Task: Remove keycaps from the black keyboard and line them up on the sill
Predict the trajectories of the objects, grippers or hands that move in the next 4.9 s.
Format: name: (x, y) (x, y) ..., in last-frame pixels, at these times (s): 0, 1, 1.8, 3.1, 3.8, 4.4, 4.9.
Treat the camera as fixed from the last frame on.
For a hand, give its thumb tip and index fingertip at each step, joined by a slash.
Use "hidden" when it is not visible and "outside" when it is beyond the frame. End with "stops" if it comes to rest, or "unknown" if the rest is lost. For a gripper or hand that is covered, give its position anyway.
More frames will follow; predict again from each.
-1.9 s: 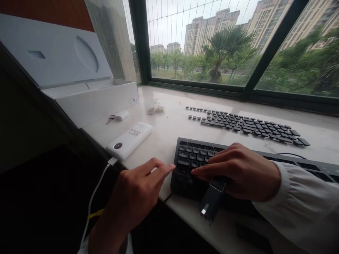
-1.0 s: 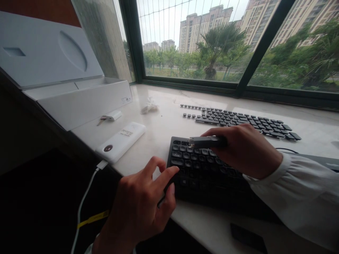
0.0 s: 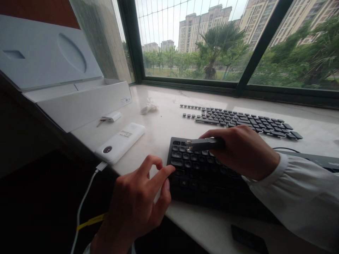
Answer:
dark keycap puller tool: (206, 145) (201, 204) (196, 194) (194, 157) (191, 162) stops
left hand: (163, 182)/(173, 169) (161, 180)/(170, 168) (169, 178)/(172, 169) (170, 175)/(172, 169) (172, 182)/(178, 171) (171, 176)/(169, 173) (172, 180)/(174, 171)
right hand: (214, 145)/(203, 143) (204, 177)/(187, 175) (207, 176)/(188, 173) (201, 163)/(201, 168) (199, 164)/(202, 172) (198, 164)/(198, 170) (200, 164)/(199, 171)

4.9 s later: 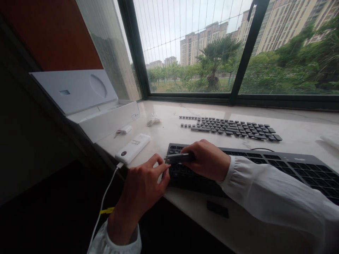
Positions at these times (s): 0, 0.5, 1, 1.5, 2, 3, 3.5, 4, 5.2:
dark keycap puller tool: (180, 158) (179, 159) (179, 166) (178, 177) (179, 184) (180, 162) (180, 165) (178, 170) (177, 177)
left hand: (167, 169)/(169, 166) (167, 169)/(168, 167) (167, 170)/(167, 170) (165, 168)/(169, 166) (165, 166)/(168, 165) (165, 159)/(167, 161) (165, 161)/(167, 162) (167, 164)/(167, 163) (166, 164)/(166, 163)
right hand: (185, 159)/(186, 165) (185, 160)/(186, 166) (182, 169)/(179, 165) (189, 165)/(176, 168) (182, 164)/(178, 166) (183, 163)/(179, 162) (184, 164)/(179, 164) (185, 166)/(181, 166) (190, 168)/(179, 166)

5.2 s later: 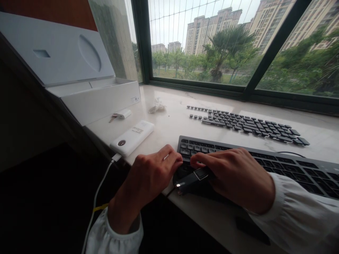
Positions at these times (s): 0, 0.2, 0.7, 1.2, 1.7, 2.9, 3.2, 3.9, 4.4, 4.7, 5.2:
dark keycap puller tool: (193, 181) (193, 180) (192, 183) (191, 182) (198, 184) (200, 192) (201, 193) (202, 189) (202, 190) (202, 190) (201, 194)
left hand: (181, 163)/(178, 160) (181, 163)/(178, 161) (179, 163)/(178, 168) (179, 164)/(177, 167) (177, 163)/(176, 166) (171, 167)/(179, 167) (170, 170)/(179, 168) (169, 169)/(181, 170) (169, 168)/(181, 169) stops
right hand: (213, 171)/(196, 167) (213, 171)/(197, 168) (211, 170)/(202, 172) (212, 171)/(201, 172) (213, 170)/(197, 168) (215, 175)/(194, 171) (215, 177)/(196, 173) (218, 179)/(194, 174) (219, 180)/(193, 175) (218, 179)/(193, 174) (216, 178)/(193, 172)

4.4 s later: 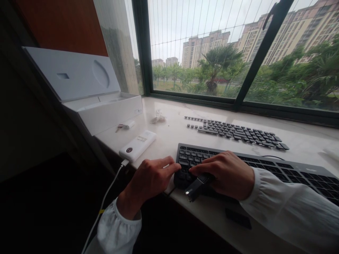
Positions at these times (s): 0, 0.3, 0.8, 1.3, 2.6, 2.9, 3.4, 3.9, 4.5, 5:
dark keycap puller tool: (198, 186) (198, 186) (198, 190) (198, 189) (190, 185) (190, 186) (191, 186) (190, 184) (200, 163) (202, 155)
left hand: (171, 169)/(181, 170) (173, 170)/(181, 169) (172, 170)/(182, 168) (170, 170)/(181, 169) (170, 169)/(180, 168) (169, 168)/(181, 168) (168, 168)/(180, 168) (167, 167)/(180, 167) (167, 168)/(179, 167) (184, 175)/(187, 167)
right hand: (211, 177)/(190, 174) (210, 177)/(191, 174) (208, 176)/(191, 172) (210, 178)/(192, 174) (203, 178)/(195, 175) (202, 181)/(194, 176) (203, 181)/(193, 178) (203, 183)/(190, 177) (213, 166)/(200, 164) (215, 158)/(211, 163)

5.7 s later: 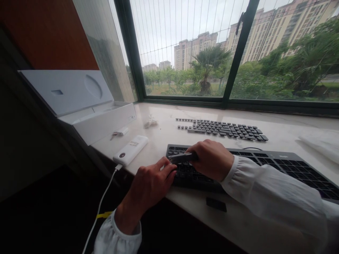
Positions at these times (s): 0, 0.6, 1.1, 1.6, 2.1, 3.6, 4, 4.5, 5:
dark keycap puller tool: (183, 157) (183, 159) (185, 180) (184, 180) (185, 179) (174, 180) (174, 177) (181, 154) (206, 147)
left hand: (174, 173)/(176, 165) (174, 172)/(173, 167) (161, 169)/(164, 167) (163, 170)/(168, 166) (164, 171)/(169, 168) (163, 173)/(168, 170) (163, 171)/(168, 171) (160, 168)/(165, 167) (154, 163)/(160, 164)
right hand: (194, 159)/(191, 161) (194, 159)/(189, 160) (194, 171)/(178, 171) (192, 172)/(176, 171) (192, 171)/(176, 170) (179, 171)/(171, 170) (186, 172)/(172, 170) (191, 154)/(179, 151) (217, 149)/(212, 148)

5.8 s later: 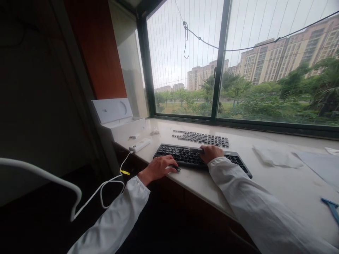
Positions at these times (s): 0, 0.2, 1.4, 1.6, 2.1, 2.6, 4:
dark keycap puller tool: (197, 150) (194, 149) (191, 151) (191, 151) (191, 151) (191, 151) (190, 133)
long black keycap: (176, 169) (175, 168) (167, 134) (169, 134) (169, 135) (169, 135) (164, 136)
left hand: (176, 170)/(178, 167) (177, 172)/(178, 168) (168, 135)/(168, 134) (170, 135)/(169, 134) (169, 136)/(169, 135) (170, 136)/(170, 134) (167, 158)/(167, 156)
right hand: (201, 152)/(200, 150) (199, 153)/(198, 152) (195, 150)/(196, 151) (196, 150)/(196, 151) (196, 151)/(196, 151) (195, 150)/(195, 151) (183, 129)/(184, 138)

